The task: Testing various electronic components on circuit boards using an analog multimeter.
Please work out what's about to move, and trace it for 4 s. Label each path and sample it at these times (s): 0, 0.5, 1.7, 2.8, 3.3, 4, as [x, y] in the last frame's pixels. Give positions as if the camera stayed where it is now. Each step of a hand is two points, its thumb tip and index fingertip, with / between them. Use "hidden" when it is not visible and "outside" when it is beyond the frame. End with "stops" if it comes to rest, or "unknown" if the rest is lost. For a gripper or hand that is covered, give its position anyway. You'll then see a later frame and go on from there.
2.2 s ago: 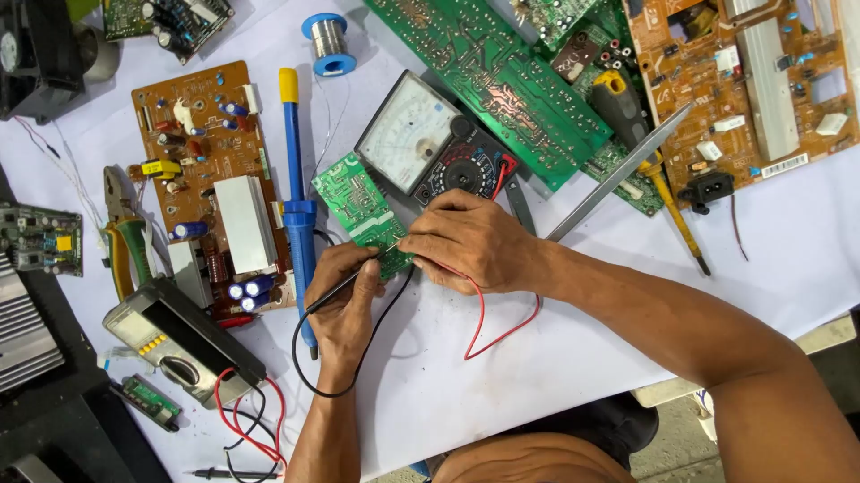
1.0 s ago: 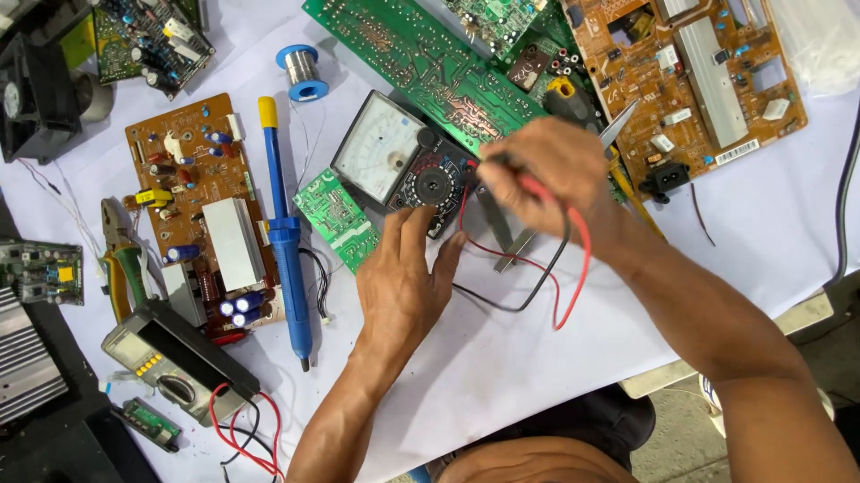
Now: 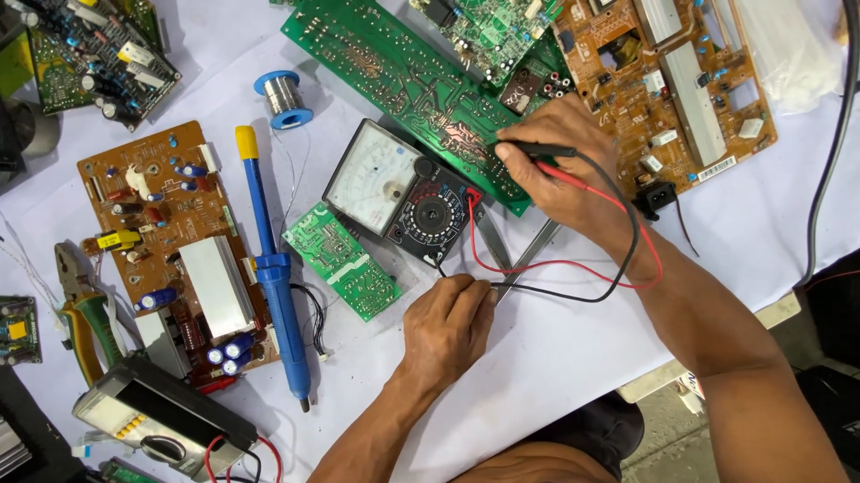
red multimeter probe: [559, 174] [546, 189] [532, 205] [559, 180] [563, 184] [573, 230]
black multimeter probe: [540, 149] [524, 186] [519, 200] [541, 166] [543, 170] [532, 197]
left hand: [488, 289]/[489, 286] [489, 283]/[489, 279] [141, 79]/[159, 90] outside outside [507, 216]/[518, 160]
right hand: [498, 141]/[498, 139] [498, 172]/[499, 155] [492, 178]/[502, 171] [500, 161]/[499, 146] [502, 162]/[501, 149] [505, 210]/[510, 190]

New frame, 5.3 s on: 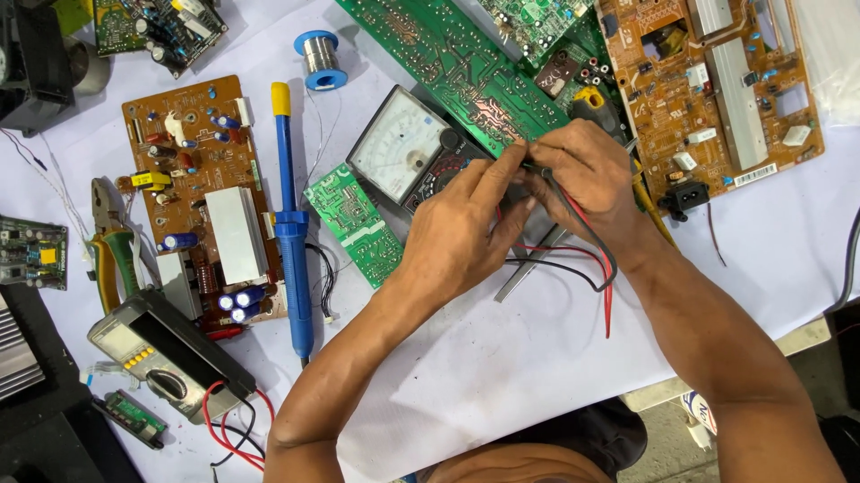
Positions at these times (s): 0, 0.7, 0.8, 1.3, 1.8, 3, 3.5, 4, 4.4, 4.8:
red multimeter probe: [570, 201] [587, 190] [586, 189] [583, 189] [569, 208] [565, 189] [590, 183] [560, 169] [536, 178] [580, 192]
black multimeter probe: [551, 185] [560, 153] [558, 153] [559, 156] [535, 175] [477, 161] [467, 139] [467, 147] [445, 149] [441, 148]
long green circuit board: [450, 67] [450, 67] [450, 67] [450, 67] [450, 67] [450, 67] [450, 67] [456, 59] [442, 77] [447, 84]
black analog multimeter: [422, 160] [422, 160] [422, 160] [422, 160] [422, 160] [422, 160] [422, 160] [420, 155] [409, 179] [414, 182]
left hand: [526, 204]/[522, 148] [246, 0]/outside [245, 6]/outside outside/[266, 4] [484, 165]/[499, 79] [498, 150]/[500, 125] [487, 133]/[485, 107] [487, 136]/[484, 116] [469, 137]/[466, 122] [460, 134]/[464, 131]
right hand: [512, 171]/[522, 159] [528, 162]/[532, 141] [528, 161]/[533, 144] [526, 163]/[531, 144] [505, 170]/[511, 155] [521, 151]/[524, 115] [554, 139]/[535, 131] [496, 159]/[535, 105] [497, 166]/[517, 147] [535, 153]/[525, 149]

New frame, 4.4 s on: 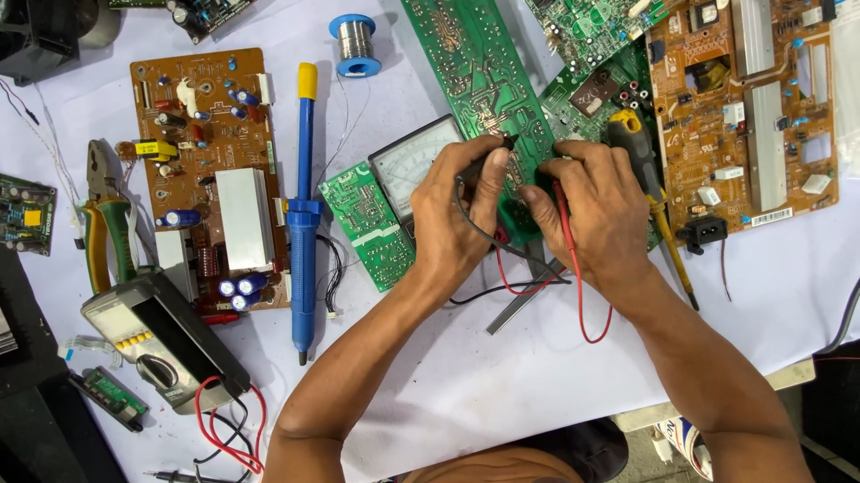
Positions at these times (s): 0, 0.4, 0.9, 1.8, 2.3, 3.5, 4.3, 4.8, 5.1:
red multimeter probe: [560, 201] [602, 221] [562, 190] [562, 190] [561, 189] [564, 189] [565, 192] [562, 187] [559, 186]
left hand: [503, 155]/[501, 138] [492, 150]/[494, 146] [501, 153]/[489, 147] [486, 153]/[482, 151] [485, 154]/[482, 154] [491, 153]/[488, 147] [493, 169]/[492, 167] stops
right hand: [524, 185]/[544, 167] [563, 176]/[551, 169] [538, 175]/[543, 157] [530, 182]/[532, 163] stops

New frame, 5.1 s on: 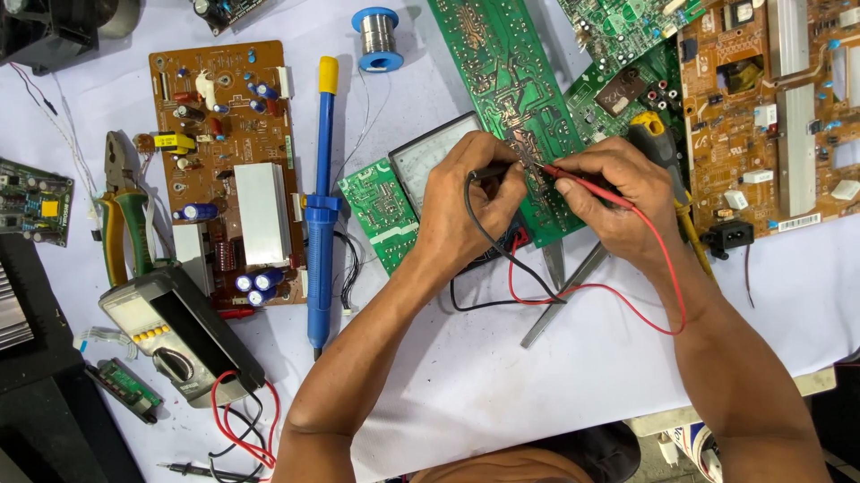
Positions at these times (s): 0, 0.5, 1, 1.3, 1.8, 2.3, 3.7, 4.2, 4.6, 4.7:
black multimeter probe: [490, 172] [485, 171] [488, 171] [485, 173] [483, 176] [484, 173] [528, 237] [530, 245] [515, 224] [518, 225]
left hand: [515, 163]/[516, 158] [513, 162]/[513, 155] [514, 162]/[514, 157] [514, 165]/[514, 161] [511, 167]/[516, 158] [513, 163]/[517, 155] [536, 198]/[534, 194] [536, 198]/[536, 194] [533, 192]/[533, 183] [536, 194]/[534, 185]

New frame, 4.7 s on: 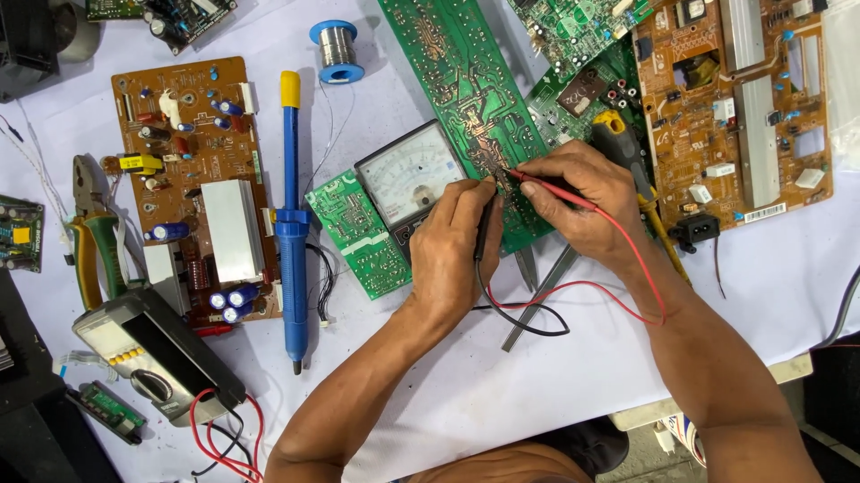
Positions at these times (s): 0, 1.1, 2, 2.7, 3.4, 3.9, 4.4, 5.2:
red multimeter probe: [552, 189] [538, 185] [544, 187] [553, 189] [558, 191] [560, 193] [571, 194] [576, 191]
left hand: [499, 198]/[496, 189] [490, 198]/[486, 185] [482, 205]/[482, 196] [496, 207]/[493, 194] stops
right hand: [522, 181]/[519, 166] [516, 181]/[510, 155] [522, 180]/[516, 161] [529, 183]/[525, 164] [534, 188]/[532, 168] [533, 188]/[528, 172] [536, 186]/[532, 178] [539, 179]/[536, 178]

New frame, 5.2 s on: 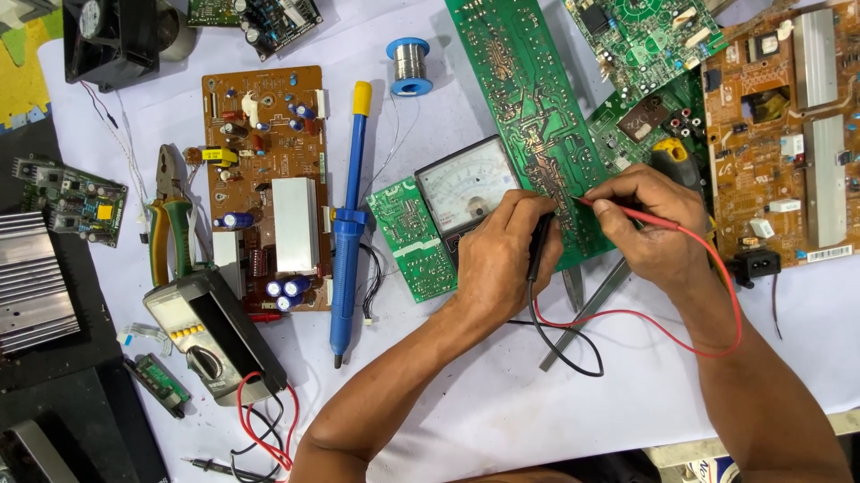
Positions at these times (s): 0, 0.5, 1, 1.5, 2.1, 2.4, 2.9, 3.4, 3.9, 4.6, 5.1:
left hand: [552, 223]/[550, 206] [550, 222]/[549, 204] [556, 225]/[556, 213] [553, 227]/[555, 215] [549, 224]/[549, 211] [552, 230]/[552, 219] [554, 230]/[554, 221] [553, 230]/[554, 221] [548, 230]/[551, 220] [553, 236]/[556, 229] [549, 223]/[553, 213]
right hand: [597, 199]/[593, 198] [600, 202]/[592, 204] [592, 206]/[587, 208] [590, 209]/[584, 208] [584, 204]/[580, 194] [597, 200]/[590, 198] [594, 210]/[587, 210] [591, 213]/[587, 212] [587, 215]/[583, 211] [594, 211]/[592, 214] [590, 204]/[587, 196]

